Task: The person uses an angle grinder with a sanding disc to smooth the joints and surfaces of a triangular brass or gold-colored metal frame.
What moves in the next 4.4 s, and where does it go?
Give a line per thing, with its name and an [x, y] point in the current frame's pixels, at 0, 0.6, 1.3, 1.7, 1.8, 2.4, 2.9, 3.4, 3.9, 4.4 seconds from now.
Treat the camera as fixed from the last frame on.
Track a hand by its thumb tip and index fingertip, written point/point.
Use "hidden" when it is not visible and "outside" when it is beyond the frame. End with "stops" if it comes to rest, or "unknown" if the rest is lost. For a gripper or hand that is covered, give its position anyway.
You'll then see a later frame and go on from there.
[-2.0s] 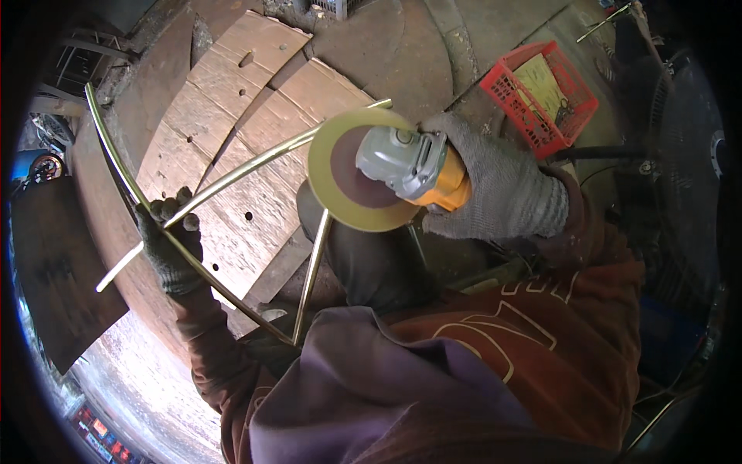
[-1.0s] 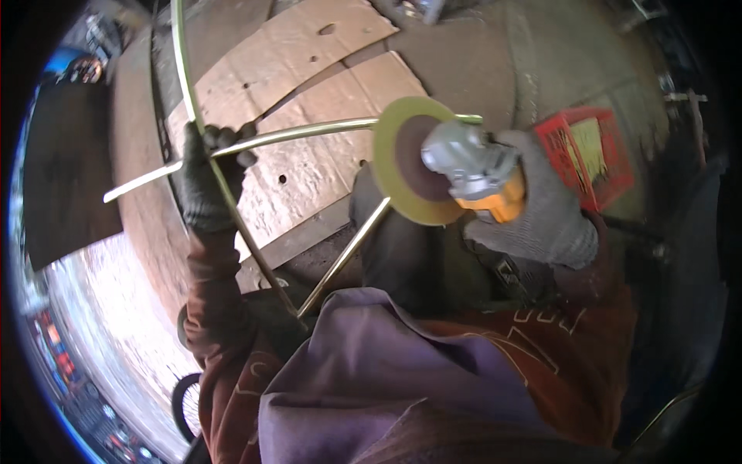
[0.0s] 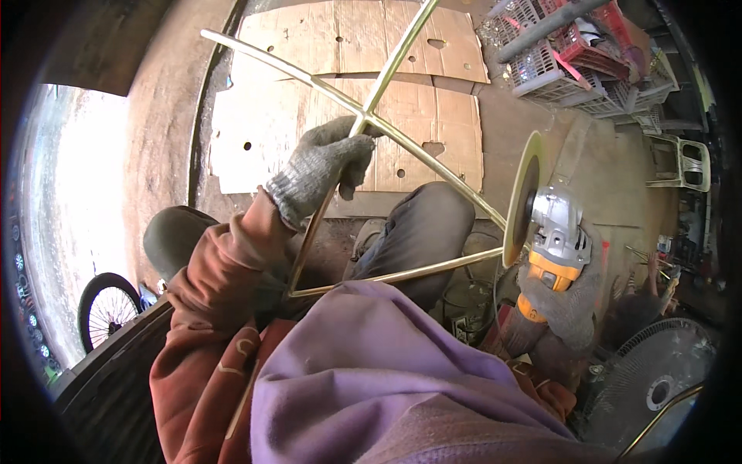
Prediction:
triangular brass tube frame: [365, 114] [375, 119] [377, 122] [380, 119] [379, 118] [363, 112] [282, 22] outside [312, 40] [423, 110]
orange angle grinder with sanding disc: [554, 238] [451, 189] [430, 174] [418, 174] [418, 169] [554, 100] [666, 136] [634, 131] [610, 195] [568, 234]
left hand: [367, 136]/[378, 141] [338, 178]/[356, 189] [338, 181]/[350, 203] [313, 166]/[358, 190] [312, 165]/[358, 189] [348, 173]/[353, 177] [288, 90]/[310, 92] [225, 34]/[252, 37] [347, 119]/[352, 121] [421, 167]/[427, 187]
right hand: [528, 282]/[569, 219] [484, 239]/[481, 157] [464, 225]/[462, 146] [455, 222]/[451, 146] [453, 218]/[450, 142] [557, 168]/[577, 86] [657, 151]/[675, 138] [623, 156]/[642, 137] [589, 238]/[624, 184] [555, 291]/[601, 208]

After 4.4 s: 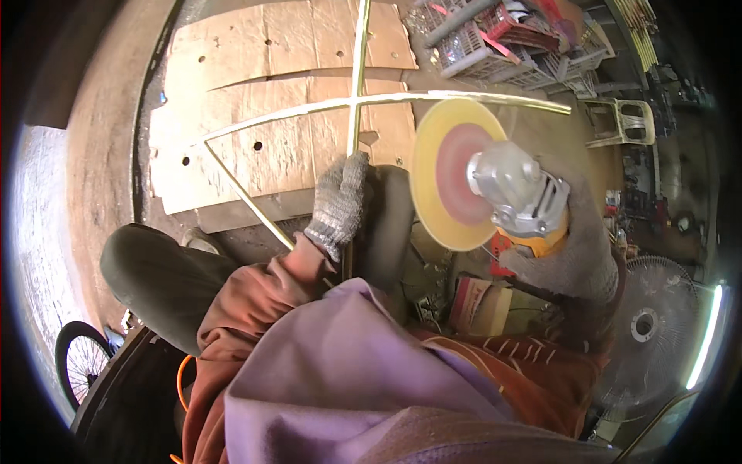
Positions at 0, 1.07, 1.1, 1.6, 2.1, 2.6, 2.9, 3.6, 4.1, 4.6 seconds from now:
triangular brass tube frame: [356, 101] [369, 104] [366, 102] [326, 69] [304, 52] [291, 52] [281, 59] [312, 109] [307, 124] [245, 114]
orange angle grinder with sanding disc: [512, 195] [481, 201] [482, 200] [492, 207] [505, 210] [513, 216] [508, 221] [499, 221] [491, 230] [463, 230]
left hand: [360, 156]/[368, 175] [337, 122]/[374, 142] [336, 124]/[372, 142] [303, 88]/[347, 76] [298, 76]/[314, 61] [285, 78]/[307, 58] [259, 84]/[272, 73] [211, 65]/[229, 84] [132, 61]/[198, 43] unknown
right hand: [511, 250]/[541, 166] [491, 259]/[516, 173] [492, 260]/[517, 174] [498, 268]/[527, 188] [500, 274]/[541, 190] [497, 276]/[543, 200] [489, 285]/[537, 206] [485, 290]/[531, 205] [487, 283]/[520, 213] [465, 288]/[492, 204]

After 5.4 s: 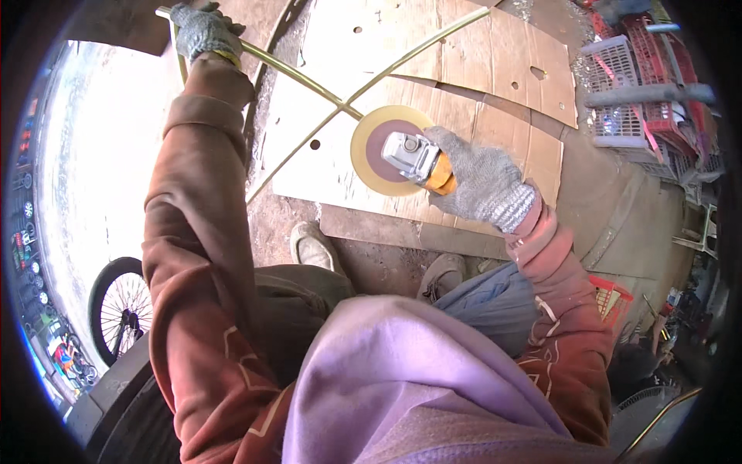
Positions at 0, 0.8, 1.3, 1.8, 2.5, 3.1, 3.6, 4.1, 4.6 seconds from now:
triangular brass tube frame: [344, 107] [351, 104] [412, 135] [497, 160] [422, 111] [384, 123] stops
orange angle grinder with sanding disc: [410, 159] [399, 195] [394, 261] [405, 269] [461, 219] [442, 180] [468, 178] [463, 202] [438, 179]
left hand: [177, 10]/[213, 6] [211, 2]/[225, 8] outside unknown
right hand: [436, 188]/[432, 134] [428, 221]/[418, 166] [432, 264]/[411, 230] [426, 263]/[418, 239] [476, 253]/[485, 194] [454, 214]/[465, 161] [481, 234]/[480, 151] [474, 249]/[476, 178] [453, 213]/[459, 164]

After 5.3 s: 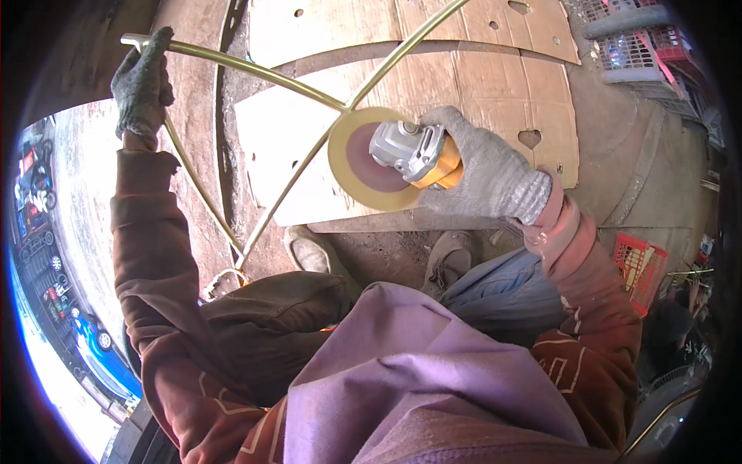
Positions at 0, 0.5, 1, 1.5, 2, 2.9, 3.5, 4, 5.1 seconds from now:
triangular brass tube frame: [347, 109] [349, 109] [352, 110] [353, 109] [351, 110] [355, 107] [357, 106] [358, 104] [365, 106]
orange angle grinder with sanding disc: [406, 153] [416, 149] [423, 148] [428, 144] [419, 151] [408, 158] [397, 158] [398, 157] [384, 173]
left hand: [169, 29]/[158, 54] [171, 27]/[161, 48] [164, 25]/[158, 46] [165, 25]/[156, 47] [167, 24]/[158, 47] [175, 23]/[162, 48] [180, 22]/[164, 49] [179, 20]/[164, 46] [178, 5]/[160, 40]
right hand: [429, 193]/[428, 127] [438, 190]/[436, 121] [442, 192]/[441, 120] [449, 190]/[447, 116] [446, 191]/[444, 122] [437, 198]/[434, 133] [426, 193]/[424, 134] [430, 195]/[429, 129] [417, 211]/[411, 141]

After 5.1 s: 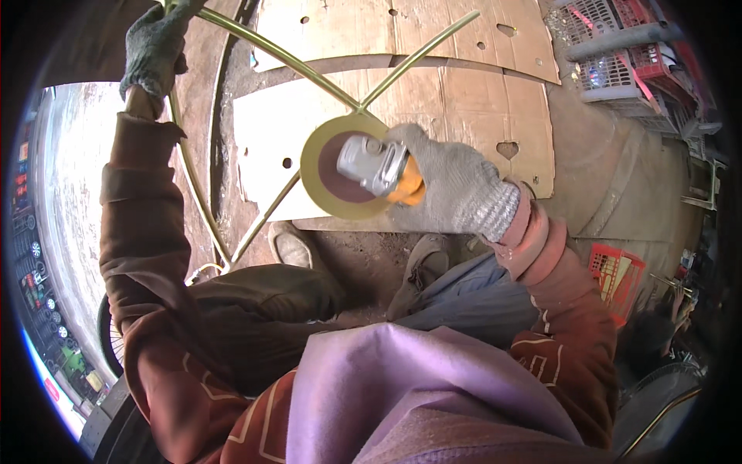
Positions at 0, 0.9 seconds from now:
orange angle grinder with sanding disc: [372, 167] [398, 151]
left hand: outside/[183, 22] [201, 8]/[182, 35]
right hand: [401, 204]/[398, 139] [422, 188]/[424, 131]

